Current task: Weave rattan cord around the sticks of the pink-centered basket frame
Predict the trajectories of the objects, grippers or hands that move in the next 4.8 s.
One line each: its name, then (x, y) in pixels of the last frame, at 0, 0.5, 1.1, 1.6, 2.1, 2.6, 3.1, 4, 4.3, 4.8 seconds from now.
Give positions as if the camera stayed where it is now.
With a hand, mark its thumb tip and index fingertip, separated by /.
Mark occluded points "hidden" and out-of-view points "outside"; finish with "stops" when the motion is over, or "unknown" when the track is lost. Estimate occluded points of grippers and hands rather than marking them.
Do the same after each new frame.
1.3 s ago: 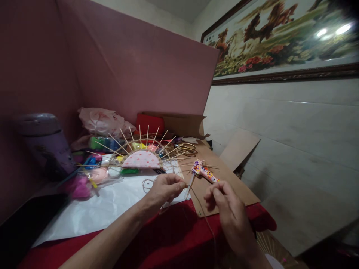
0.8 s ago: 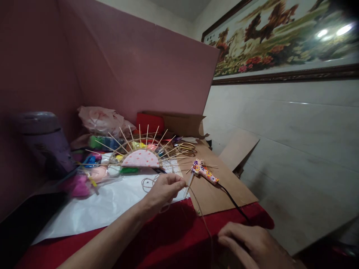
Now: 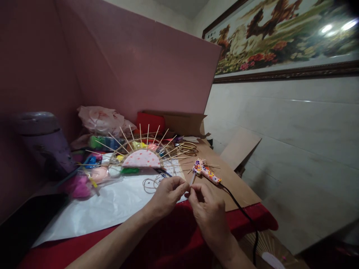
pink-centered basket frame with sticks: (141, 157) (141, 157) (141, 157) (141, 157) (141, 156) (149, 150) (153, 148) (155, 151) (152, 152) (152, 153)
rattan cord: (189, 188) (198, 200) (205, 199) (186, 206) (174, 189) (186, 190) (186, 195) (191, 186) (192, 180) (207, 181)
left hand: (190, 184)/(188, 193) (191, 182)/(186, 190) (193, 194)/(189, 198) (155, 167)/(152, 170) (148, 164)/(147, 164) (152, 157)/(153, 158) (154, 156)/(154, 153) (157, 156)/(154, 148) (154, 156)/(150, 149) (154, 158)/(151, 150)
right hand: (193, 189)/(189, 191) (209, 211)/(215, 230) (222, 203)/(223, 213) (231, 216)/(226, 216) (173, 173)/(175, 180) (179, 167)/(178, 169) (189, 169)/(186, 172) (194, 169)/(192, 172) (201, 170)/(198, 172) (226, 175)/(227, 176)

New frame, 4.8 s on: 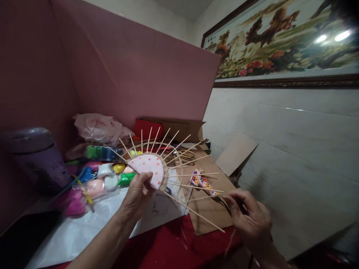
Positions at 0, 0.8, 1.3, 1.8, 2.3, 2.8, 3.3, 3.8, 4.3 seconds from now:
pink-centered basket frame with sticks: (150, 167) (157, 172) (157, 173) (159, 173) (159, 173) (157, 168) stops
rattan cord: (205, 198) (183, 209) (184, 211) (184, 210) (184, 211) (181, 205) stops
left hand: (152, 173)/(149, 165) (157, 177)/(157, 165) (157, 178)/(158, 167) (159, 179)/(159, 169) (159, 178)/(160, 166) (170, 187)/(174, 184) (172, 190)/(176, 193) (172, 189)/(178, 192) (171, 190)/(181, 194)
right hand: (224, 196)/(225, 196) (191, 192)/(188, 195) (191, 200)/(191, 201) (188, 201)/(190, 205) (186, 200)/(186, 200) (182, 199)/(179, 194) (186, 197)/(183, 197) (187, 195)/(185, 194) (188, 194)/(184, 194)

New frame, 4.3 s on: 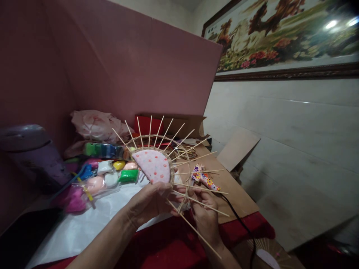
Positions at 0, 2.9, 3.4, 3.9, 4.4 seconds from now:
rattan cord: (185, 202) (185, 202) (184, 202) (189, 200) (196, 189)
left hand: (172, 187)/(182, 190) (170, 184)/(180, 193) (169, 183)/(175, 185) (166, 180)/(171, 182) (161, 177)/(166, 177)
right hand: (189, 191)/(185, 190) (191, 196)/(189, 192) (189, 193)/(186, 193) (192, 201)/(191, 202) (222, 198)/(219, 197)

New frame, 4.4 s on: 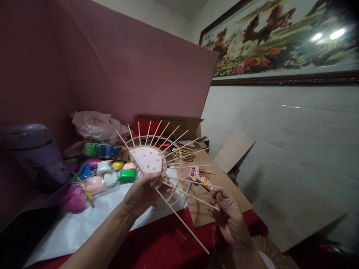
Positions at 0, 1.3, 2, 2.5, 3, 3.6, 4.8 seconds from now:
pink-centered basket frame with sticks: (149, 159) (158, 164) (162, 167) (172, 155) (154, 149) (142, 149) (168, 204)
rattan cord: (194, 187) (188, 220) (189, 229) (192, 218) (159, 207) (156, 195) (169, 199)
left hand: (160, 175)/(165, 175) (163, 177)/(173, 180) (165, 180)/(178, 187) (165, 173)/(157, 149) (163, 156)/(165, 142) (143, 150)/(145, 150) (159, 187)/(150, 168)
right hand: (217, 194)/(215, 194) (184, 185)/(183, 183) (178, 174)/(178, 171) (184, 153)/(184, 154) (175, 152)/(166, 151) (142, 171)/(139, 168) (149, 166)/(149, 167)

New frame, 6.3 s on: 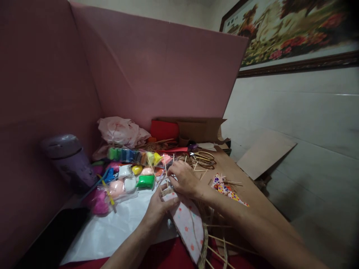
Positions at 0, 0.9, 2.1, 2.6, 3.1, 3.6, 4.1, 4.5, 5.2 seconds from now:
pink-centered basket frame with sticks: (188, 220) hidden (184, 186) (183, 185) (183, 184) (183, 185) stops
rattan cord: (190, 213) (184, 185) (184, 188) (184, 187) (183, 186) (184, 187) stops
floral hot glue gun: (224, 188) (224, 188) (224, 188) (224, 188) (268, 184) (205, 147) (185, 151) stops
right hand: (170, 176)/(169, 176) (176, 156)/(175, 156) (241, 181)/(238, 184) (230, 197)/(225, 188) (271, 190)/(268, 182) (204, 152)/(206, 161) (182, 148)/(181, 159) (178, 149)/(179, 158) (181, 151)/(179, 156)

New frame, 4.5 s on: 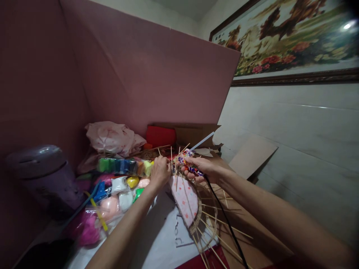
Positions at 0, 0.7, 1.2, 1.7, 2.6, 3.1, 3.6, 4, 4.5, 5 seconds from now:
floral hot glue gun: (187, 162) (186, 163) (186, 162) (187, 163) (187, 162) (187, 162) (188, 159) (225, 147) (251, 176) (236, 176)
right hand: (182, 158)/(183, 168) (183, 160)/(182, 166) (183, 160)/(182, 166) (185, 159)/(183, 166) (185, 160)/(182, 167) (185, 159)/(182, 164) (185, 156)/(183, 164) (227, 145)/(221, 152) (253, 179)/(253, 183) (235, 180)/(236, 176)

